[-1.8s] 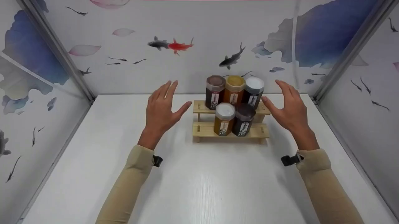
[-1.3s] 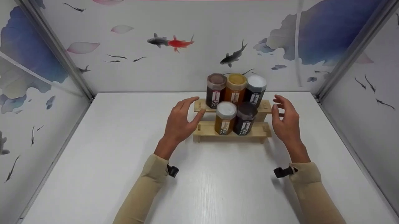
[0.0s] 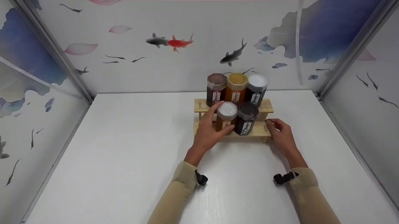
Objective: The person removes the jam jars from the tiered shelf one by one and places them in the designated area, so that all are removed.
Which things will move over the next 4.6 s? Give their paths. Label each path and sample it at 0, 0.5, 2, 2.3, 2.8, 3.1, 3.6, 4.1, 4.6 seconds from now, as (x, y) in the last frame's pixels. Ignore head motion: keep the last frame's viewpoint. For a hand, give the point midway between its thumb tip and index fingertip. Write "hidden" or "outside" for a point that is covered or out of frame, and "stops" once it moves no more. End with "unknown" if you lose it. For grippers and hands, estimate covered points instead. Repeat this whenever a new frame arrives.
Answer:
amber jam jar with white lid: (226, 118) (226, 119) (182, 104) (181, 109) (184, 109) stops
left hand: (231, 114) (231, 115) (183, 99) (183, 104) (186, 105) (186, 105) (185, 101) (231, 110) (247, 116)

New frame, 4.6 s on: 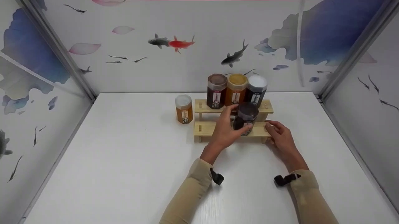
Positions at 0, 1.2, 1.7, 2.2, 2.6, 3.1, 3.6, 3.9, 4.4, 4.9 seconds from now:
dark jam jar with dark purple lid: (246, 119) (242, 122) (233, 110) (204, 100) (179, 99) (165, 103) (165, 112) (166, 110) stops
left hand: (246, 117) (245, 119) (236, 107) (207, 98) (181, 96) (167, 99) (168, 109) (168, 108) (168, 107) (169, 97)

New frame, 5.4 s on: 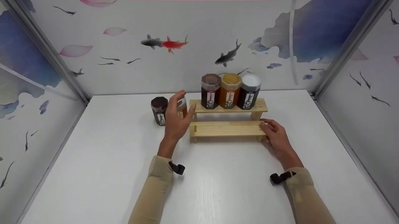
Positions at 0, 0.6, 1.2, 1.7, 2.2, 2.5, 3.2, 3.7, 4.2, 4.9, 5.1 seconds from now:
dark red jam jar with brown lid: (211, 91) (211, 91) (209, 94) (206, 97) (184, 93) (176, 104) (180, 123) stops
left hand: (194, 100) (213, 91) (212, 96) (207, 100) (188, 97) (180, 106) (183, 126) (184, 127) (184, 122) (220, 102) (226, 97)

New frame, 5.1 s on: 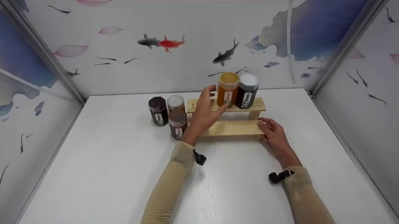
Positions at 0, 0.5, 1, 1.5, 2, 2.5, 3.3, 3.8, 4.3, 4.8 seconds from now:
orange jam jar with yellow lid: (228, 90) (227, 90) (224, 92) (202, 97) (166, 95) (154, 108) (157, 125) stops
left hand: (224, 96) (229, 90) (226, 94) (205, 98) (169, 96) (157, 109) (161, 127) (161, 127) (163, 122) (199, 104)

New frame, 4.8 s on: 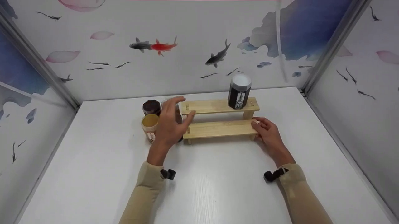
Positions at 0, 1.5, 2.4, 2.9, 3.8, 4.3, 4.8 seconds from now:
black jam jar with white lid: (239, 91) (237, 94) (203, 99) (173, 97) (129, 111) (124, 119) (134, 129)
left hand: (193, 106) (240, 96) (206, 100) (176, 96) (131, 109) (126, 117) (137, 129)

